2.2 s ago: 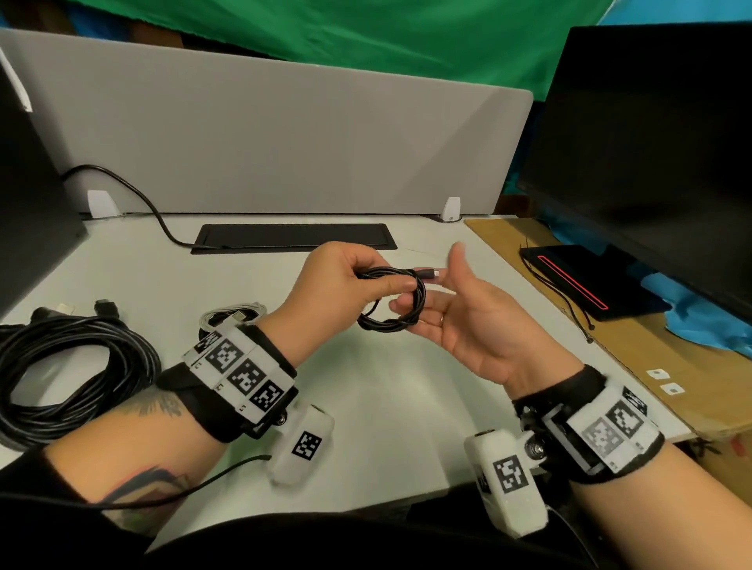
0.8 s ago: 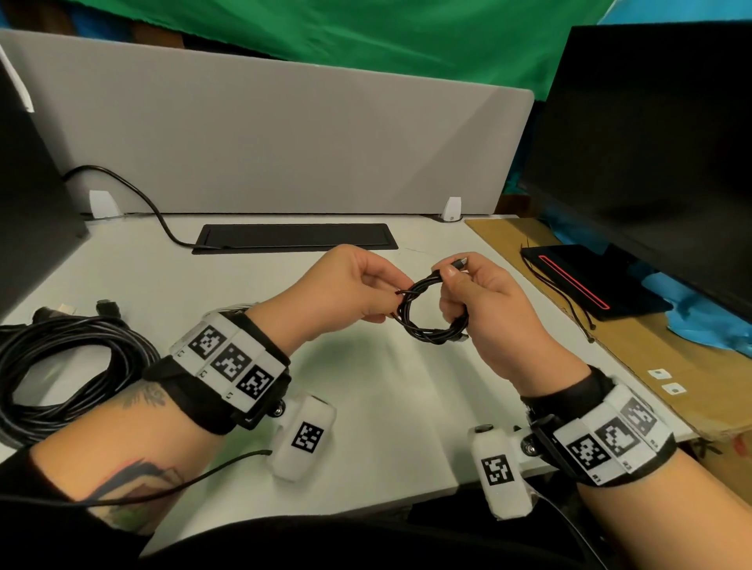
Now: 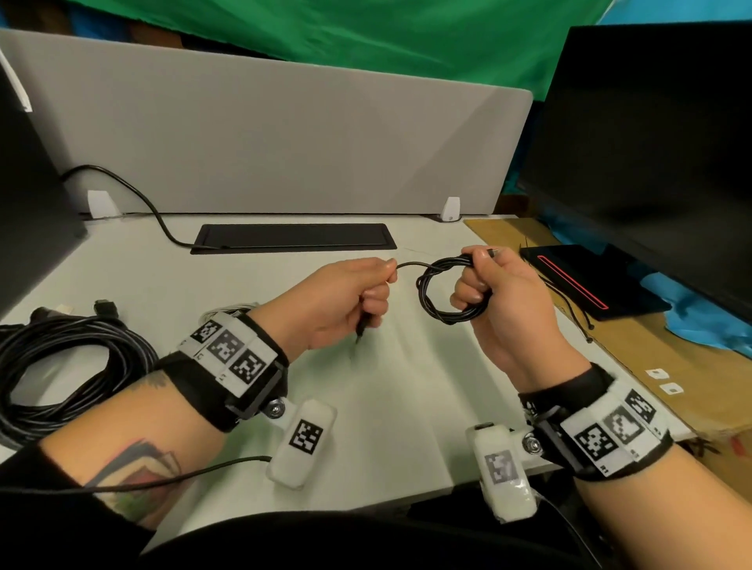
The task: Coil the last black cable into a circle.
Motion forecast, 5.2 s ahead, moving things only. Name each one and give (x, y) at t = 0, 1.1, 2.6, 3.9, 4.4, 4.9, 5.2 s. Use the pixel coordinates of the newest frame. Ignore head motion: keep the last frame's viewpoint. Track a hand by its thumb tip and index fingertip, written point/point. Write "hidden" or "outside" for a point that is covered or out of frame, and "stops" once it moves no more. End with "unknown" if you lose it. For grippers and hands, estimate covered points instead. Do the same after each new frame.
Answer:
thin black cable coil: (451, 289) (436, 293) (421, 259) (429, 278) (421, 282) (417, 278) (413, 281)
left hand: (391, 264)/(390, 279) (420, 282)/(431, 303) (396, 262)/(399, 261) (409, 294)/(408, 282) (399, 295)/(408, 283) (396, 290)/(409, 282) (396, 297)/(412, 284)
right hand: (477, 256)/(465, 259) (466, 261)/(451, 270) (449, 264)/(445, 262) (411, 302)/(410, 301) (414, 305)/(417, 315) stops

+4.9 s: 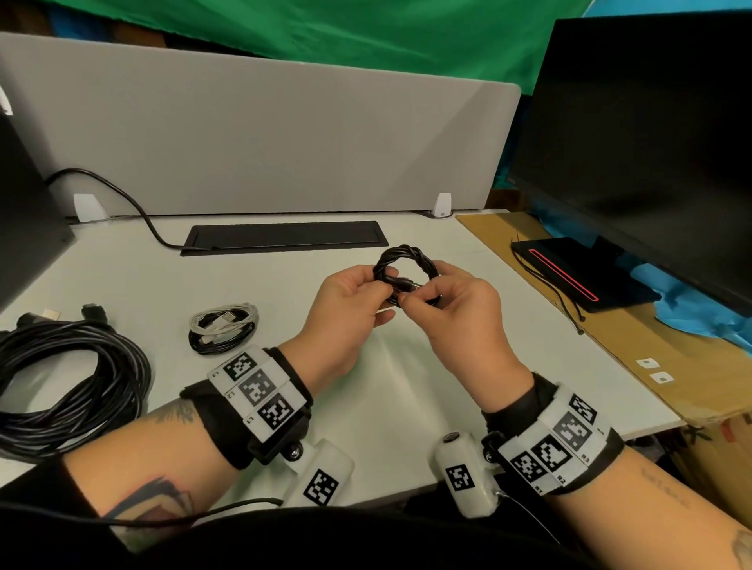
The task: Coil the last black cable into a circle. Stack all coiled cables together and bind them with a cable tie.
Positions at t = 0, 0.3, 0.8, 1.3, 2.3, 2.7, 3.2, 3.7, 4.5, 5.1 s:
thin black cable coil: (407, 274) (402, 277) (396, 281) (395, 289) (387, 293) (365, 274) (313, 281) (227, 272) (214, 331) (94, 282)
white and black cable coil: (223, 328) (223, 328) (223, 328) (223, 328) (223, 328) (223, 328) (223, 328) (223, 328) (217, 340) (72, 307)
left hand: (385, 287)/(398, 278) (386, 293)/(401, 280) (397, 285)/(390, 282) (400, 298)/(388, 282) (386, 308)/(380, 285) (362, 291)/(351, 278) (313, 303)/(315, 287) (221, 271)/(211, 261) (43, 353)/(22, 326) outside
right hand: (406, 298)/(404, 306) (405, 304)/(404, 308) (408, 295)/(403, 311) (408, 301)/(402, 311) (393, 317)/(394, 319) (370, 297)/(375, 299) (314, 300)/(324, 311) (240, 271)/(248, 259) (209, 330)/(230, 326) (88, 277)/(99, 281)

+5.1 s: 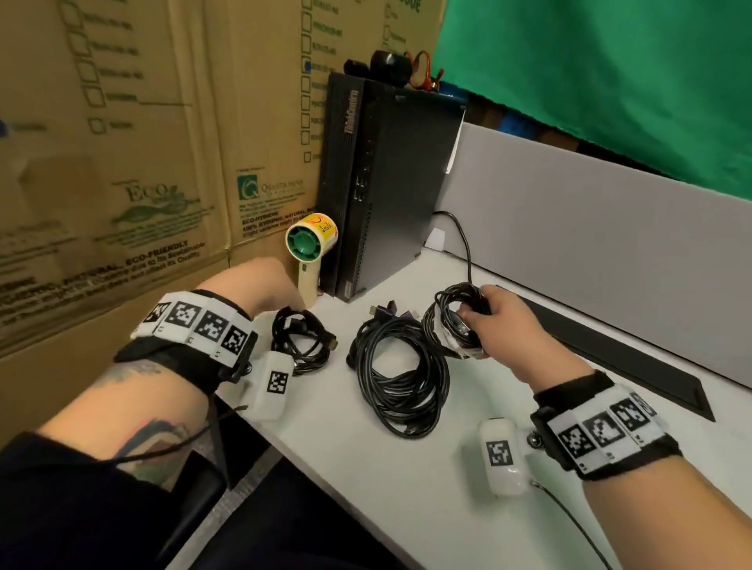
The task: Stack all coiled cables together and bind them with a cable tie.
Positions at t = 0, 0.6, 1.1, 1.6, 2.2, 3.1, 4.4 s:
thin black cable coil: (461, 313) (316, 296) (309, 308) (315, 276) (328, 279) (334, 282) (426, 329)
white and black cable coil: (454, 328) (305, 308) (303, 317) (311, 290) (323, 294) (329, 297) (423, 343)
large thick black cable coil: (399, 371) (399, 371) (399, 371) (399, 371) (401, 362) (402, 373) (415, 376)
medium black cable coil: (302, 340) (290, 339) (296, 322) (307, 296) (319, 300) (325, 303) (419, 340)
left hand: (303, 312)/(281, 305) (285, 314)/(292, 330) (335, 283)/(337, 297) (329, 256)/(335, 267) (340, 259)/(337, 269) (343, 258)/(338, 269) (439, 300)/(443, 318)
right hand: (460, 307)/(463, 313) (316, 305)/(314, 299) (316, 298)/(323, 295) (381, 335)/(432, 327) (411, 328)/(423, 329) (408, 340)/(416, 338) (429, 334)/(434, 326)

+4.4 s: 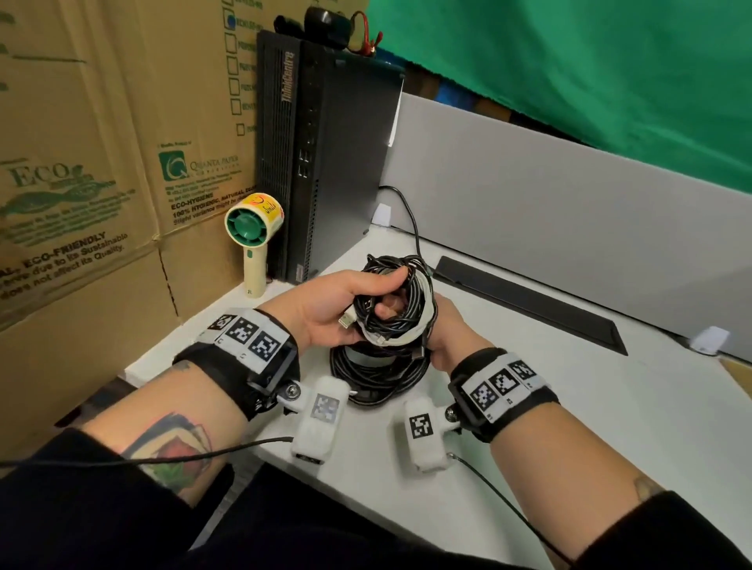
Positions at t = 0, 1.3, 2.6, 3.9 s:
thin black cable coil: (394, 306) (579, 385) (669, 441) (692, 445)
white and black cable coil: (394, 320) (576, 399) (661, 453) (683, 454)
large thick black cable coil: (381, 353) (672, 385) outside outside
medium black cable coil: (389, 317) (569, 390) (659, 447) (678, 451)
left hand: (404, 275)/(410, 292) (625, 369)/(549, 314) (700, 446)/(663, 415) (702, 447)/(659, 416)
right hand: (391, 311)/(394, 302) (586, 386)/(581, 358) (679, 442)/(690, 430) outside

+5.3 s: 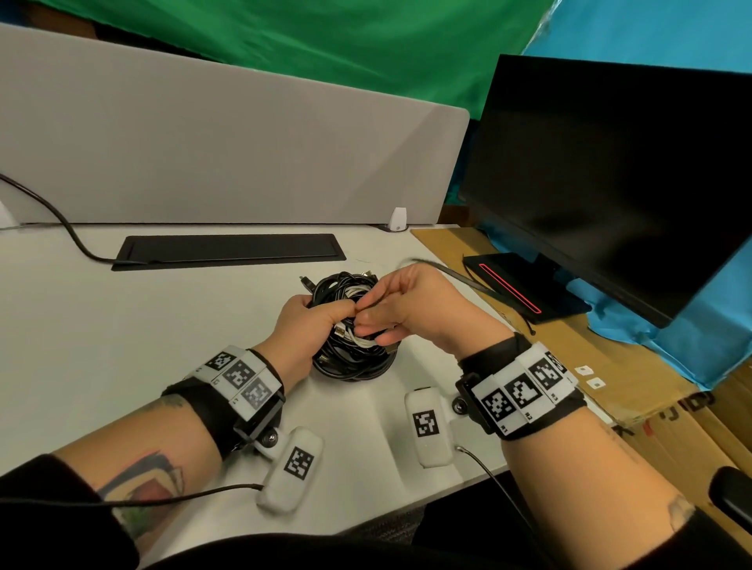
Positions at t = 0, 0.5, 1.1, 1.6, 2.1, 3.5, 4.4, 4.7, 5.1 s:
thin black cable coil: (355, 320) (355, 318) (354, 318) (357, 324) (371, 322) hidden hidden hidden hidden
white and black cable coil: (356, 333) (357, 330) (355, 330) (358, 335) (371, 335) (361, 377) (359, 376) stops
large thick black cable coil: (351, 329) (353, 328) (351, 327) (353, 328) (357, 325) (369, 325) stops
medium black cable coil: (353, 334) (354, 334) (352, 333) (355, 336) (364, 332) (371, 349) (369, 349) stops
black cable tie: (437, 267) (437, 277) (360, 241) (373, 290) (372, 237) (387, 273) (372, 275) hidden hidden
left hand: (358, 310)/(338, 302) (359, 310)/(338, 303) (355, 311)/(335, 304) (357, 315)/(341, 302) (363, 315)/(339, 293) (374, 344)/(347, 264) (371, 343)/(347, 269) (372, 345)/(349, 272) (370, 348)/(352, 272)
right hand: (363, 318)/(365, 312) (364, 309)/(372, 309) (368, 305)/(371, 297) (357, 318)/(358, 314) (367, 290)/(376, 278) (387, 268)/(392, 275) (377, 261)/(379, 267) (384, 263)/(389, 260) (375, 262)/(375, 259)

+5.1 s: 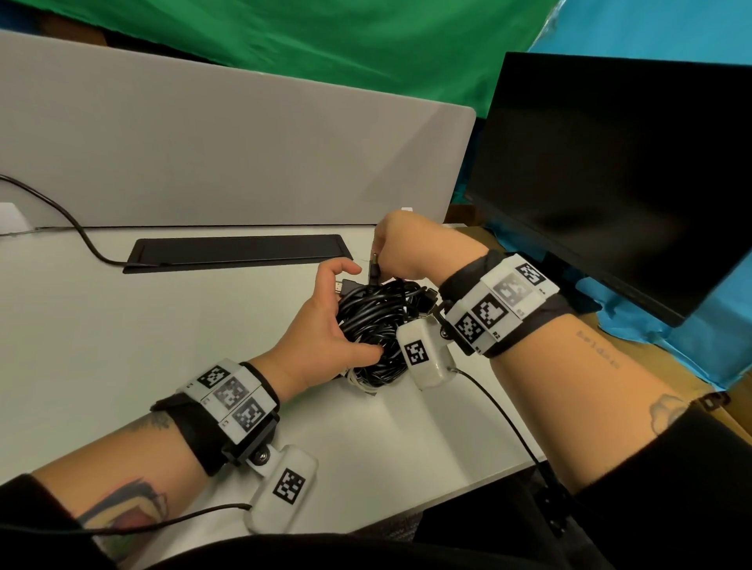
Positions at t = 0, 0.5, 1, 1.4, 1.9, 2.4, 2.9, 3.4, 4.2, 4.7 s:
thin black cable coil: hidden hidden (372, 351) (372, 344) (369, 345) (372, 336) (359, 317) (348, 304) (364, 295) (357, 303)
white and black cable coil: (364, 381) (362, 384) (369, 369) (370, 364) (366, 362) (371, 352) (359, 327) (348, 314) (365, 302) (358, 311)
large thick black cable coil: (376, 329) (376, 332) (369, 325) (367, 327) (363, 333) (360, 334) (351, 327) (347, 327) (362, 313) (355, 323)
medium black cable coil: (376, 355) (376, 358) (370, 345) (370, 342) (366, 342) (367, 339) (355, 327) (347, 319) (363, 307) (357, 316)
black cable tie: hidden hidden (375, 262) (388, 253) (392, 248) (394, 248) (355, 249) (302, 239) (313, 234) (300, 243)
black cable tie: (509, 294) (509, 294) (509, 294) (509, 294) (509, 294) (509, 294) (509, 294) (509, 294) (509, 294) (497, 284)
left hand: (378, 348)/(360, 273) (375, 349)/(360, 276) (368, 337)/(356, 279) (367, 328)/(355, 276) (363, 336)/(369, 282) (366, 331)/(373, 293) (357, 302)/(358, 252) (336, 297)/(324, 269) (368, 299)/(340, 260) (365, 313)/(330, 277)
right hand: (383, 262)/(383, 259) (374, 283)/(380, 282) (376, 250)/(387, 255) (407, 223)/(408, 226) (402, 201)/(404, 202) (420, 203)/(425, 205) (380, 228)/(383, 224) (357, 290)/(366, 318) (375, 296)/(374, 307) (519, 308)/(534, 309)

